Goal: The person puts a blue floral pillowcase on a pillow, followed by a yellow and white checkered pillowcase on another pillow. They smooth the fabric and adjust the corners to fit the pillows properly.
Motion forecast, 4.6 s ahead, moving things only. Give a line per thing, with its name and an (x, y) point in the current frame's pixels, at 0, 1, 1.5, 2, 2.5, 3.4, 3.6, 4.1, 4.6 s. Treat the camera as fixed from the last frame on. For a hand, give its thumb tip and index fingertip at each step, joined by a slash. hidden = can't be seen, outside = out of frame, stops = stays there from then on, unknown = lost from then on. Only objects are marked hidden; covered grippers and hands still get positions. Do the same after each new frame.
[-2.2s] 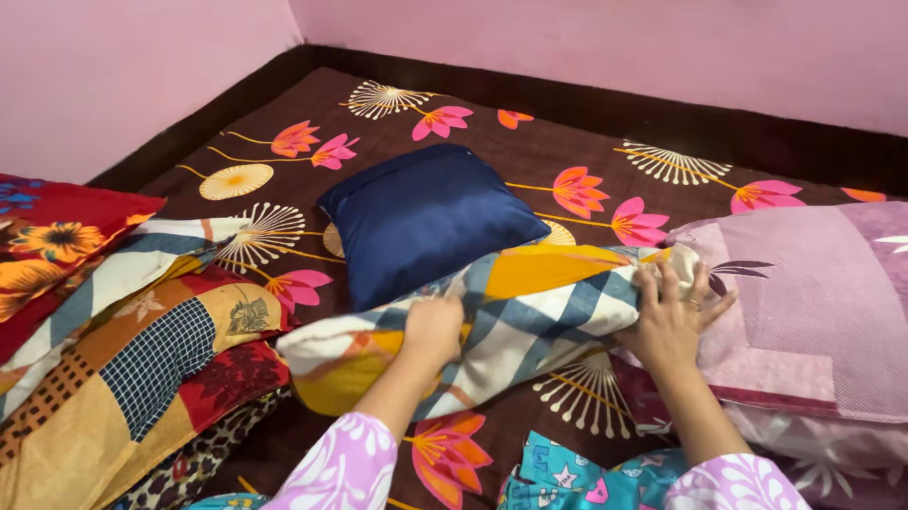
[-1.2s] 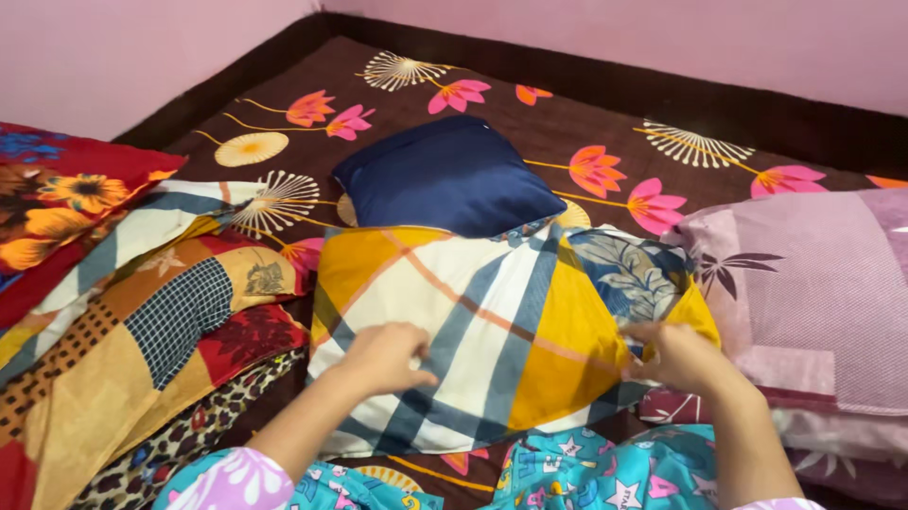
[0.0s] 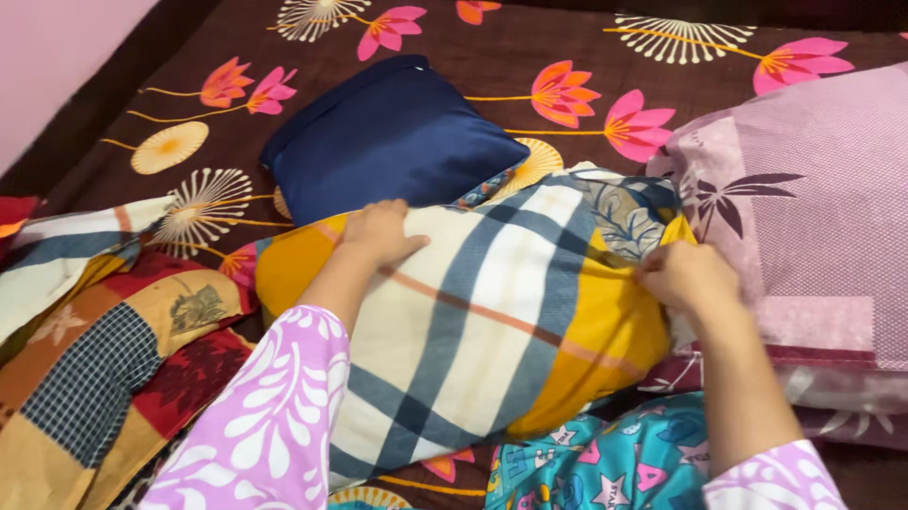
pillow in yellow and white checkered pillowcase: (468, 319) (468, 361) (369, 369) (449, 296) (448, 317) (469, 314) (460, 317) (464, 327) (474, 323)
left hand: (428, 242)/(402, 211) (439, 436)/(400, 397) (287, 419)/(267, 414) (479, 288)/(447, 211) (464, 279)/(441, 236) (302, 256)/(271, 227) (297, 286)/(276, 261) (351, 268)/(335, 239) (430, 271)/(402, 257)
right hand: (640, 277)/(641, 267) (541, 358)/(469, 216) (599, 299)/(522, 217) (491, 289)/(475, 222) (481, 343)/(469, 269) (554, 241)/(568, 241) (541, 249)/(541, 231) (438, 338)/(455, 268) (505, 378)/(477, 274)

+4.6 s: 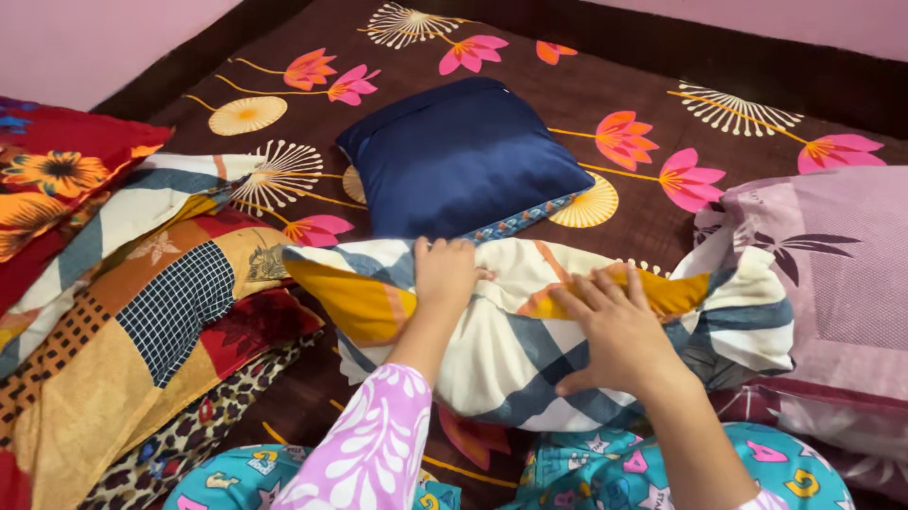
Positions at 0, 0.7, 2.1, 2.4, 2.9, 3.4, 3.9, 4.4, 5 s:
pillow in yellow and white checkered pillowcase: (532, 329) (533, 329) (497, 323) (471, 326) (488, 312) (481, 324) (479, 327) (482, 303) (461, 306)
left hand: (492, 274)/(468, 257) (386, 314)/(389, 271) (443, 302)/(437, 263) (510, 312)/(493, 265) (509, 304)/(508, 259) (517, 302)/(514, 258) (548, 406)/(536, 322) (560, 362)/(552, 278) (604, 356)/(611, 271)
right hand: (559, 384)/(550, 281) (589, 329)/(590, 290) (660, 295)/(651, 286) (597, 293)/(598, 268) (508, 299)/(523, 262) (516, 303)/(523, 270) (582, 435)/(563, 327) (603, 391)/(607, 280) (620, 354)/(626, 287)

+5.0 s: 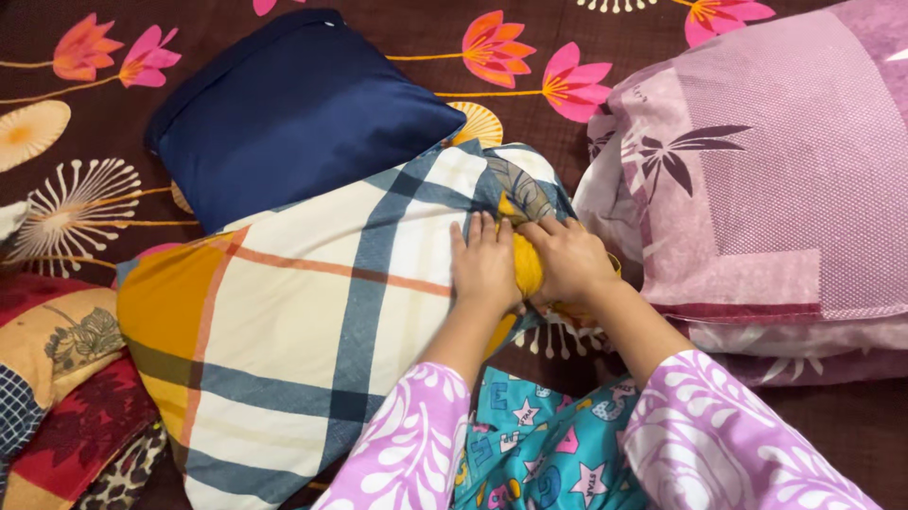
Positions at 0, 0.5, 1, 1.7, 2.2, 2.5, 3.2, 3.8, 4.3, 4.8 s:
pillow in yellow and white checkered pillowcase: (348, 309) (368, 298) (368, 289) (365, 294) (384, 305) (370, 319) (384, 305) (376, 301) stops
left hand: (517, 309)/(501, 216) (511, 305)/(506, 238) (518, 243)/(481, 144) (502, 207)/(481, 163) (366, 432)/(310, 338) (345, 425)/(276, 321) (356, 393)/(321, 333) (287, 378)/(189, 315) (300, 424)/(217, 348) (252, 444)/(180, 345)
right hand: (532, 303)/(520, 231) (527, 316)/(514, 197) (527, 311)/(519, 189) (526, 306)/(511, 186) (513, 305)/(483, 202) (430, 429)/(360, 332) (415, 387)/(389, 309) (339, 339)/(292, 247) (330, 305)/(302, 264) (329, 322)/(296, 261)

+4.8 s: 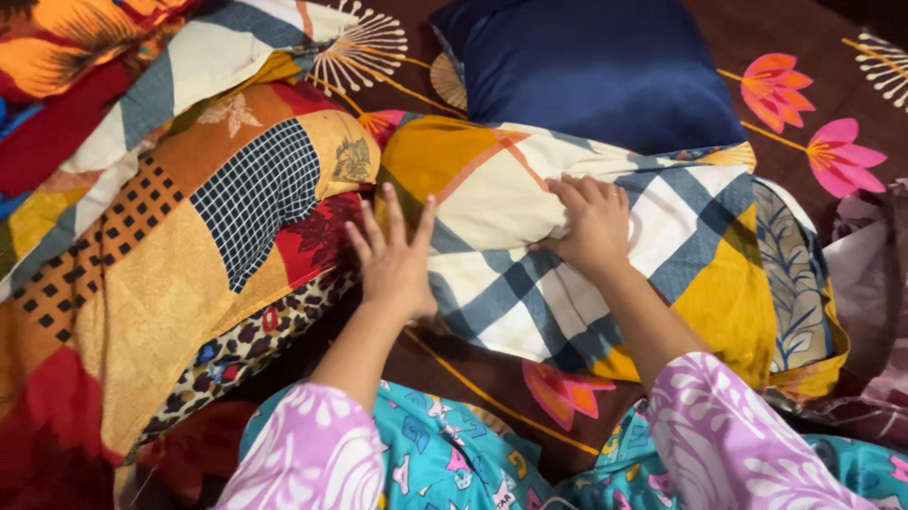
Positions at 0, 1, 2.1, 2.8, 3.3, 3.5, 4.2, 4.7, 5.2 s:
pillow in yellow and white checkered pillowcase: (603, 255) (594, 257) (596, 259) (602, 265) (583, 269) (581, 267) (577, 252) (580, 251) (596, 256)
left hand: (427, 310)/(431, 197) (467, 248)/(432, 155) (461, 190)/(471, 153) (540, 270)/(550, 185) (531, 226)/(533, 197) (540, 259)/(528, 202) (589, 273)/(606, 198) (586, 269)/(588, 219) (573, 171)/(560, 134)
right hand: (535, 251)/(550, 185) (508, 268)/(528, 169) (511, 243)/(531, 183) (561, 245)/(599, 196) (557, 270)/(605, 195) (580, 320)/(656, 224) (605, 281)/(651, 222) (623, 293)/(675, 267) (711, 246)/(734, 229)

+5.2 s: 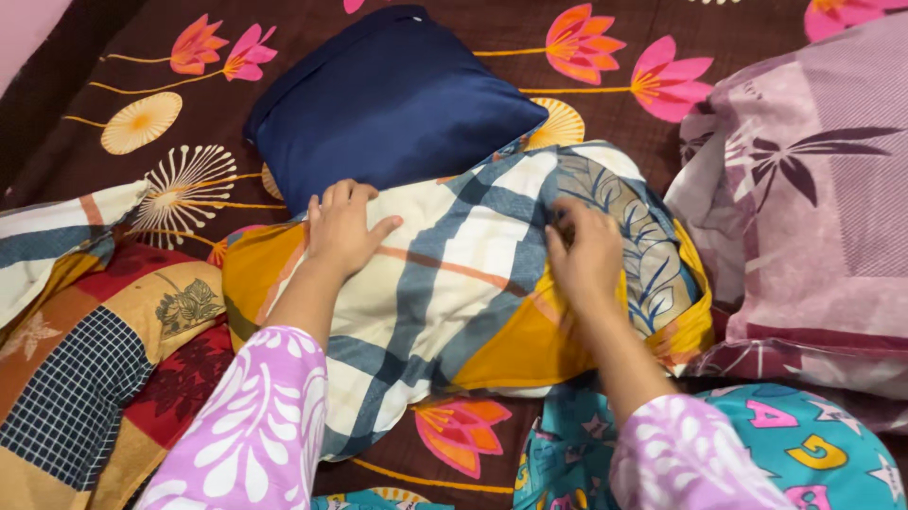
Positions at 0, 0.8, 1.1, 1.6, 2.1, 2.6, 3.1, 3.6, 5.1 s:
pillow in yellow and white checkered pillowcase: (457, 290) (435, 352) (390, 413) (274, 270) (451, 327) (457, 305) (464, 286) stops
left hand: (398, 221)/(372, 192) (372, 344)/(345, 341) (281, 509)/outside (50, 340)/outside (390, 423)/(378, 413) (471, 400)/(448, 278) (457, 326)/(454, 300) (518, 305)/(500, 192) (524, 204)/(493, 188)
right hand: (553, 230)/(565, 205) (549, 294)/(543, 166) (600, 266)/(573, 176) (655, 133)/(674, 57) (585, 327)/(588, 286) (534, 381)/(497, 288) (579, 377)/(571, 237) (577, 313)/(579, 256) (582, 195)/(602, 153)

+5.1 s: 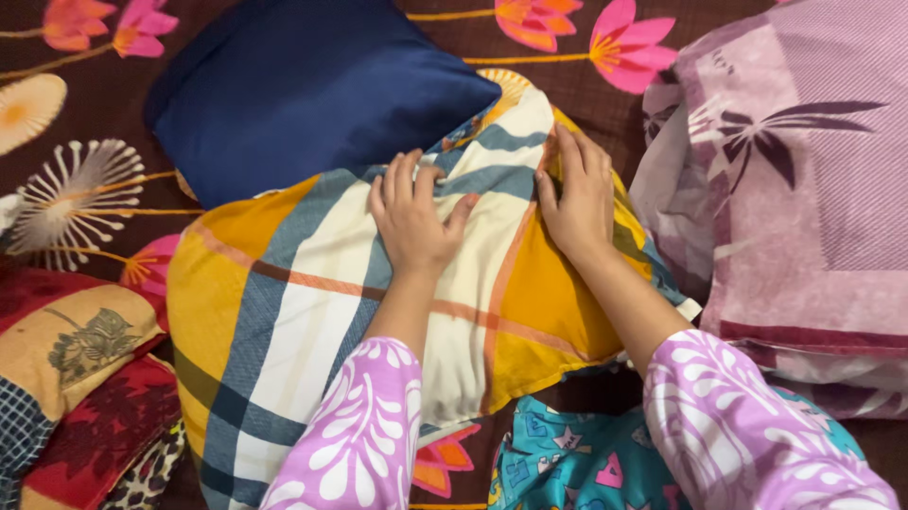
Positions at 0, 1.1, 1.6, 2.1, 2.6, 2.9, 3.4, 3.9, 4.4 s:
pillow in yellow and white checkered pillowcase: (411, 297) (413, 300) (424, 299) (428, 306) (439, 289) (426, 293) (432, 296) (420, 306) (422, 297)
left hand: (476, 194)/(439, 176) (433, 321)/(410, 270) (330, 307)/(274, 234) (345, 326)/(269, 228) (327, 288)/(299, 230) (268, 311)/(201, 234) (278, 308)/(210, 279) (343, 464)/(264, 337) (330, 406)/(283, 348)
right hand: (541, 177)/(561, 127) (581, 218)/(611, 210) (638, 218)/(640, 207) (399, 343)/(360, 218) (347, 257)/(343, 228) (346, 252)/(332, 225) (369, 398)/(315, 255) (370, 372)/(341, 303) (448, 402)/(420, 291)

